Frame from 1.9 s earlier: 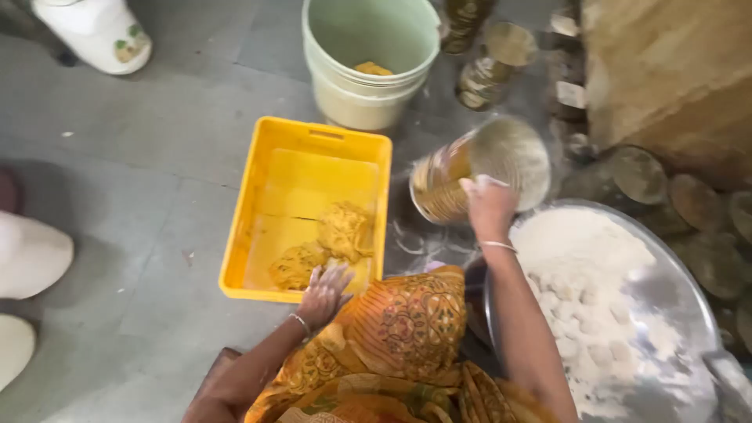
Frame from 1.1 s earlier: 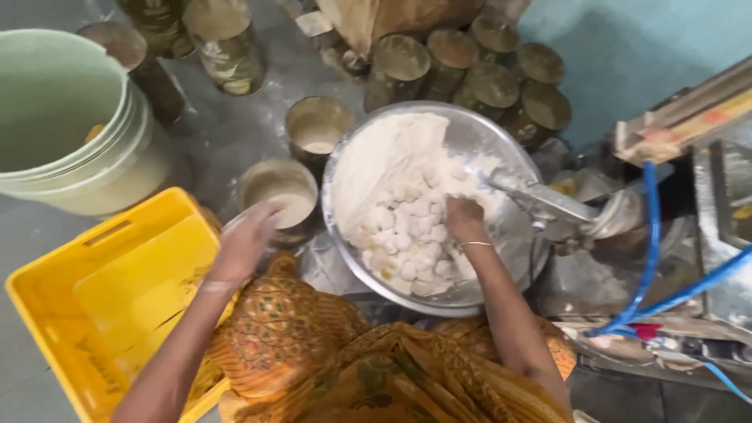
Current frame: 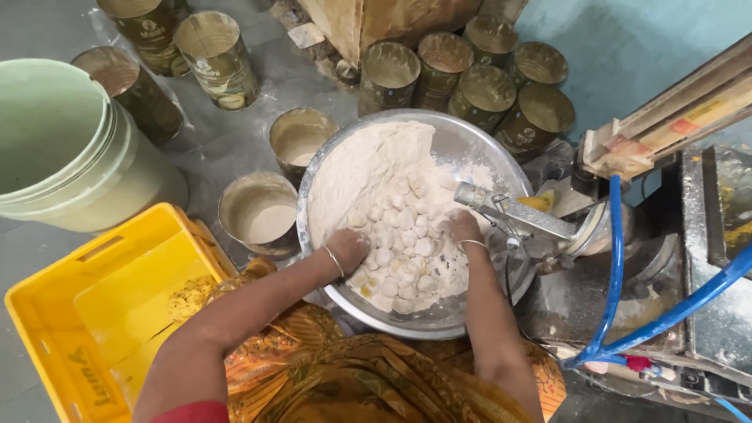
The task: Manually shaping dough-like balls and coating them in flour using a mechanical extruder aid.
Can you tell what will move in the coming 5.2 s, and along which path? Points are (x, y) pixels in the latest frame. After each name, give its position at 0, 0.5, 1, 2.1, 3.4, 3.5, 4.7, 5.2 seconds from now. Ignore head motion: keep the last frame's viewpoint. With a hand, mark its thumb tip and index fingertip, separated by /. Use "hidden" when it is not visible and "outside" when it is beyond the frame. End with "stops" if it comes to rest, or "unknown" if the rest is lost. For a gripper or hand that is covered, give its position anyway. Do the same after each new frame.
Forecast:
handful of floured dough balls: hidden (328, 220) (262, 226) (270, 226) hidden hidden hidden hidden
handful of floured dough balls: hidden hidden hidden hidden hidden hidden (403, 227) (276, 225)
left hand: (359, 253)/(355, 255) (323, 203)/(342, 192) (269, 207)/(281, 202) (350, 263)/(362, 237) (259, 211)/(268, 200) (329, 211)/(332, 198) (372, 259)/(370, 234) (250, 221)/(264, 211)
right hand: (441, 223)/(447, 216) (381, 212)/(372, 194) (419, 242)/(426, 234) (422, 228)/(419, 227) (389, 260)/(386, 257) (394, 255)/(391, 252) (406, 216)/(399, 201) (339, 211)/(332, 197)

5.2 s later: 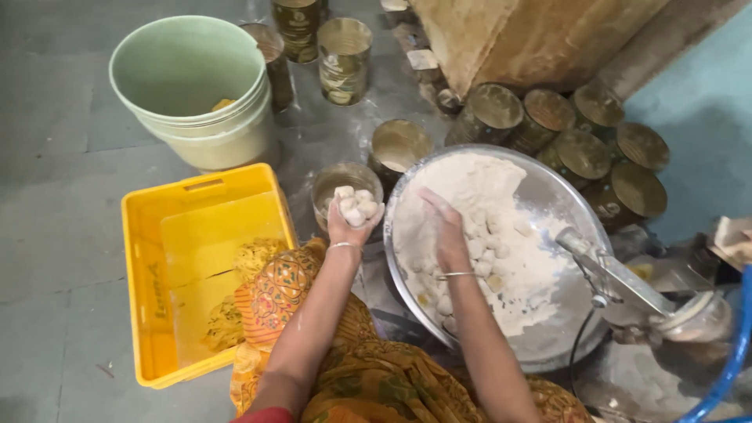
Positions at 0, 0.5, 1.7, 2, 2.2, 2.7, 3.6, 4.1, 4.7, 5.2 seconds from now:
handful of floured dough balls: hidden hidden (421, 216) (372, 187) (344, 191) (340, 191) hidden hidden hidden hidden
handful of floured dough balls: hidden hidden hidden hidden hidden hidden (438, 203) (352, 177) (335, 193) hidden
left hand: (336, 193)/(349, 189) (451, 229)/(453, 215) (425, 197)/(437, 198) (353, 174)/(368, 166) (331, 180)/(341, 175) (453, 225)/(465, 213) (448, 179)/(457, 182) (339, 164)/(342, 166) (474, 215)/(493, 201) (479, 191)/(483, 190)
right hand: (425, 207)/(420, 192) (475, 255)/(475, 254) (492, 213)/(487, 203) (421, 182)/(412, 170) (454, 203)/(455, 190) (481, 238)/(493, 223) (485, 206)/(486, 194) (452, 180)/(451, 168) (464, 234)/(465, 229) (499, 197)/(501, 185)

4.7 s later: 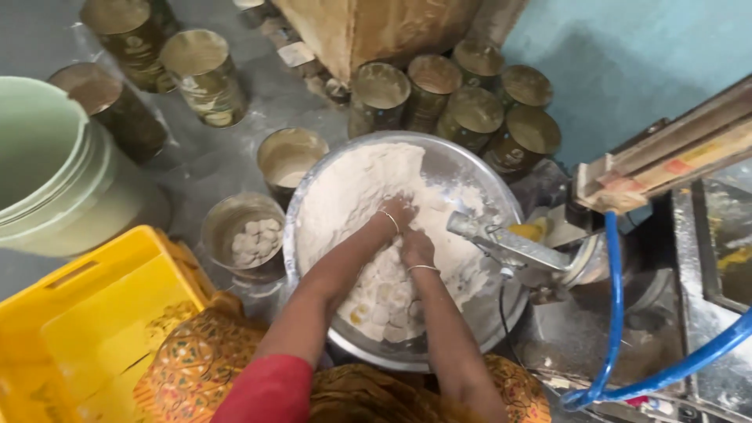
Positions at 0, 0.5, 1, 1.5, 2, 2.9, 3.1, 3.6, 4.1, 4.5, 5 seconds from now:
handful of floured dough balls: hidden (408, 186) (377, 226) (281, 212) (262, 226) hidden hidden hidden hidden hidden hidden
handful of floured dough balls: hidden hidden hidden hidden hidden (349, 205) (341, 214) (319, 237) (275, 222) (263, 232) hidden
left hand: (409, 221)/(423, 200) (407, 194)/(411, 190) (388, 220)/(385, 212) (259, 203)/(271, 198) (371, 226)/(374, 216) (351, 189)/(360, 189) (358, 243)/(354, 239) (314, 213)/(326, 202) (260, 216)/(270, 205) (383, 221)/(388, 207) (390, 225)/(395, 219)
right hand: (405, 240)/(406, 234) (426, 201)/(424, 186) (426, 209)/(423, 195) (365, 202)/(360, 183) (394, 239)/(397, 232) (419, 213)/(419, 208) (414, 224)/(420, 215) (385, 196)/(382, 181) (391, 276)/(389, 261) (417, 257)/(413, 251) (467, 231)/(450, 223)

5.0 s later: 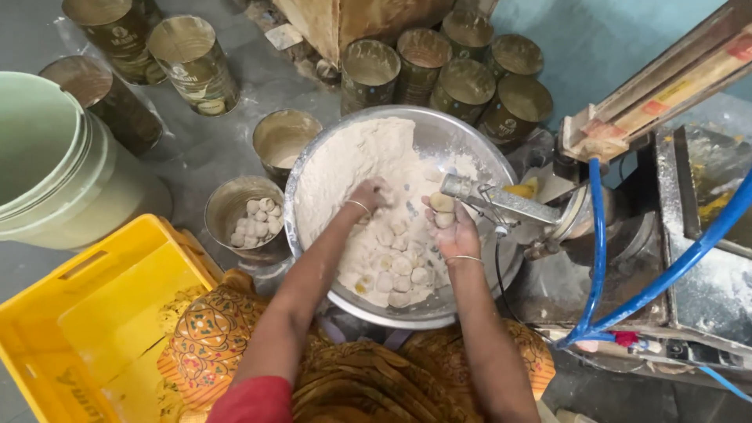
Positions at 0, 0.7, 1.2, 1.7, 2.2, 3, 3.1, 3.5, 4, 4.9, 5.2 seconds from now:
handful of floured dough balls: (443, 210) (402, 206) (372, 215) (246, 213) hidden hidden hidden hidden hidden hidden hidden
handful of floured dough balls: hidden hidden hidden hidden hidden (380, 219) (359, 210) (264, 206) (258, 212) hidden hidden
handful of floured dough balls: hidden hidden hidden hidden hidden hidden hidden hidden hidden (440, 207) (370, 219)
left hand: (384, 205)/(388, 199) (391, 186)/(402, 180) (347, 200)/(370, 186) (293, 187)/(286, 174) (383, 226)/(393, 217) (389, 206)/(391, 198) (360, 192)/(371, 189) (245, 194)/(253, 190) (390, 248)/(399, 232) (382, 244)/(381, 236) (385, 203)/(387, 203)
right hand: (456, 201)/(440, 195) (423, 208)/(421, 195) (409, 205)/(401, 188) (427, 252)/(428, 248) (431, 229)/(430, 233) (417, 220)/(419, 209) (406, 203)/(405, 188) (365, 216)/(359, 202) (419, 260)/(413, 249) (448, 209)/(443, 196) (414, 228)/(415, 212)

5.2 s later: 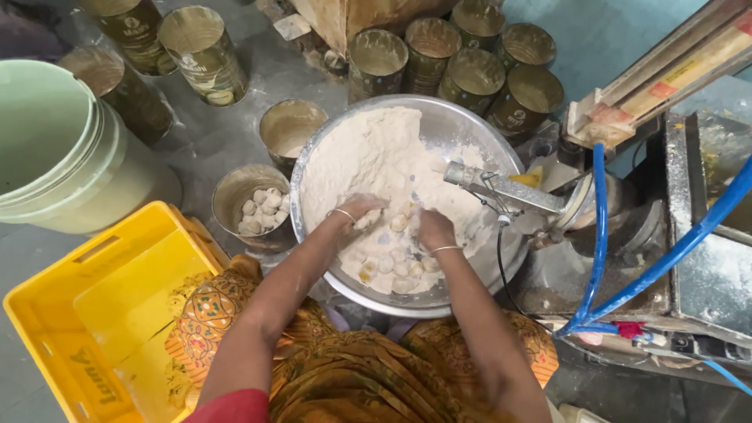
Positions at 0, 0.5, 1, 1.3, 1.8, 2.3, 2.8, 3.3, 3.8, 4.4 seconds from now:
yellow dough lump: (189, 291) (189, 291) (189, 291) (189, 291) (189, 291) (189, 291) (189, 291) (189, 299) (135, 315) (446, 344)
handful of floured dough balls: (369, 219) (358, 210) (346, 201) (294, 193) (226, 224) hidden hidden hidden hidden hidden
left hand: (385, 203)/(387, 203) (380, 210)/(388, 203) (347, 179)/(361, 178) (278, 186)/(288, 175) (164, 216)/(161, 195) (97, 240)/(31, 216) (101, 212)/(58, 188) (208, 300)/(188, 269) (136, 317)/(110, 311) (355, 378)/(354, 299)
right hand: (414, 228)/(416, 212) (407, 216)/(411, 209) (422, 172)/(408, 171) (329, 166)/(315, 161) (323, 191)/(308, 193) (320, 225)/(314, 221) (348, 226)/(344, 224) (347, 234)/(344, 232) (314, 242)/(310, 234) (510, 339)/(575, 286)

